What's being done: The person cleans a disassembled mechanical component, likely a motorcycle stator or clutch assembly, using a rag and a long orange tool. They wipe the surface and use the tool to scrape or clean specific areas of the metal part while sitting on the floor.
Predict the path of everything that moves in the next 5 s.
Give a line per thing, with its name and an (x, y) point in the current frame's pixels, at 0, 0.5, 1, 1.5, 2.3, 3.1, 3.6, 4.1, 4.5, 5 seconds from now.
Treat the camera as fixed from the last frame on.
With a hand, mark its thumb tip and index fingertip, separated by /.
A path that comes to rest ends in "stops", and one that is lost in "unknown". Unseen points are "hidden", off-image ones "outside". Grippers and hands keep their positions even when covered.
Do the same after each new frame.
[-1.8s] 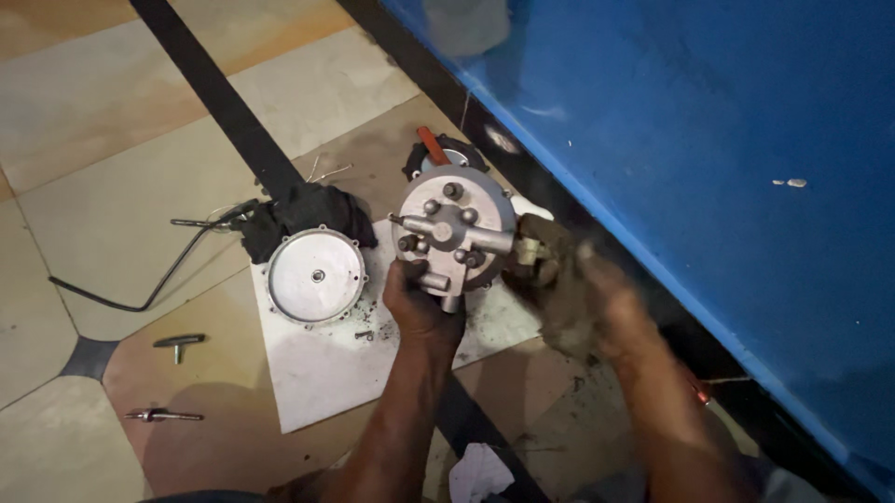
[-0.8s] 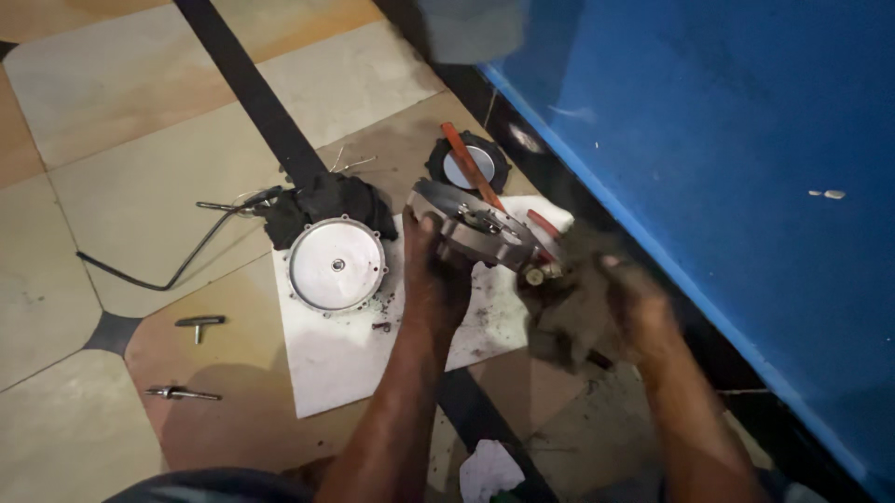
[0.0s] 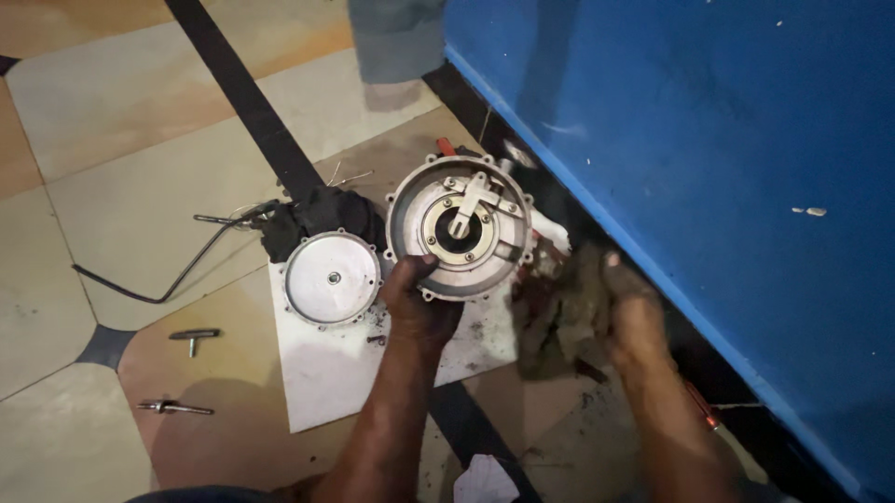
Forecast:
round silver metal housing with ports: (459, 228) (495, 245) (477, 229) (517, 240) (537, 264) (513, 235) (539, 251) (506, 260) (497, 261) (495, 253)
dirty olive-brown rag: (562, 316) (566, 310) (616, 282) (542, 326) (660, 271) (552, 293) (567, 303) (534, 286) (522, 290) (508, 315)
left hand: (425, 257)/(445, 220) (446, 261)/(467, 217) (428, 256)/(456, 221) (480, 273)/(464, 183) (498, 281)/(490, 205) (502, 273)/(472, 236) (521, 278)/(502, 236) (502, 280)/(469, 256) (498, 277)/(463, 259) (486, 277)/(460, 259)
right hand: (611, 261)/(590, 258) (557, 299)/(549, 298) (654, 271)/(614, 264) (568, 278)/(569, 302) (691, 243)/(697, 227) (572, 268)/(547, 262) (599, 276)/(606, 255) (543, 288)/(539, 267) (537, 292)/(535, 264) (499, 323)/(493, 299)

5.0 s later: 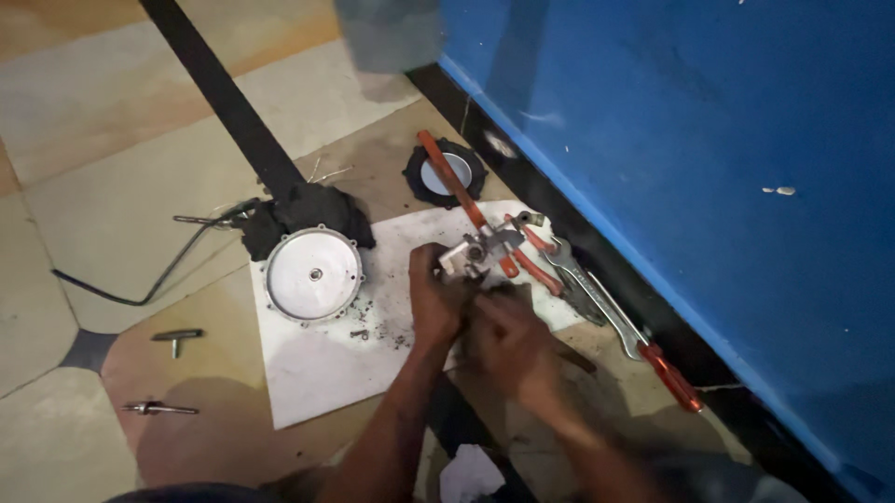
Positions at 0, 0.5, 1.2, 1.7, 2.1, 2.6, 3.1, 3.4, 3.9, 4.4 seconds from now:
round silver metal housing with ports: (484, 251) (484, 250) (495, 271) (507, 263) (509, 261) (511, 253) (507, 242) stops
dirty olive-brown rag: (498, 313) (516, 313) (515, 274) (505, 284) (510, 283) (504, 285) (514, 307) (517, 308) (505, 301) (511, 294)
left hand: (476, 275)/(450, 258) (479, 271)/(450, 257) (477, 296)/(468, 258) (484, 285)/(474, 255) (497, 298)/(486, 258) (504, 297)/(496, 239) (485, 284)/(488, 247) (476, 274)/(485, 246) (467, 254)/(473, 247) (488, 260)/(478, 258)
right hand: (489, 320)/(483, 297) (478, 344)/(473, 315) (479, 313)/(505, 273) (493, 305)/(509, 292) (504, 299)/(517, 280) (504, 294)/(509, 271) (525, 271)/(523, 261) (520, 269)/(521, 250) (519, 266)/(524, 273) (542, 261)/(542, 252)

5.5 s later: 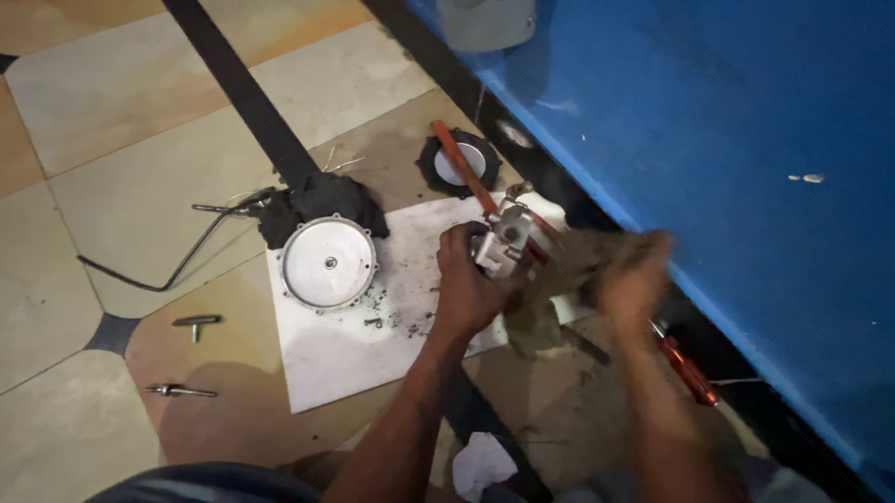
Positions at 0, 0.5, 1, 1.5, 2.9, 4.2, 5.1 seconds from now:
round silver metal housing with ports: (506, 238) (529, 250) (532, 249) (533, 249) (518, 249) (509, 254) (518, 250)
dirty olive-brown rag: (571, 279) (540, 273) (592, 269) (548, 287) (536, 299) (537, 291) (538, 302)
left hand: (525, 272)/(482, 227) (528, 288)/(524, 233) (528, 285)/(515, 233) (522, 278)/(515, 234) (513, 278)/(506, 235) (506, 275)/(496, 230) (509, 273)/(504, 228)
right hand: (623, 247)/(629, 242) (535, 261)/(542, 238) (662, 232)/(655, 237) (526, 285)/(544, 268) (538, 296)/(545, 272) (561, 269)/(565, 236) (574, 275)/(560, 263)

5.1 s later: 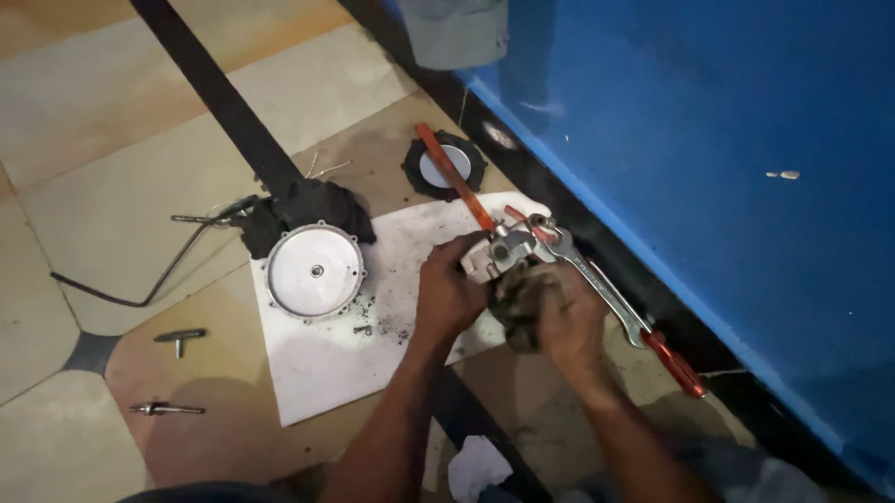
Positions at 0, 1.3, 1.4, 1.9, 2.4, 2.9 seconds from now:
round silver metal housing with ports: (499, 253) (506, 264) (507, 271) (497, 266) (516, 292) (510, 292)
dirty olive-brown rag: (520, 305) (523, 290) (526, 257) (565, 300) (555, 273) (551, 272)
left hand: (491, 276)/(484, 232) (506, 283)/(503, 241) (511, 294)/(507, 247) (480, 279)/(483, 242) (508, 316)/(517, 271) (512, 317)/(513, 268)
right hand: (555, 277)/(540, 265) (498, 350)/(532, 264) (500, 325)/(539, 238) (633, 270)/(616, 265) (515, 324)/(535, 269) (525, 342)/(550, 257)

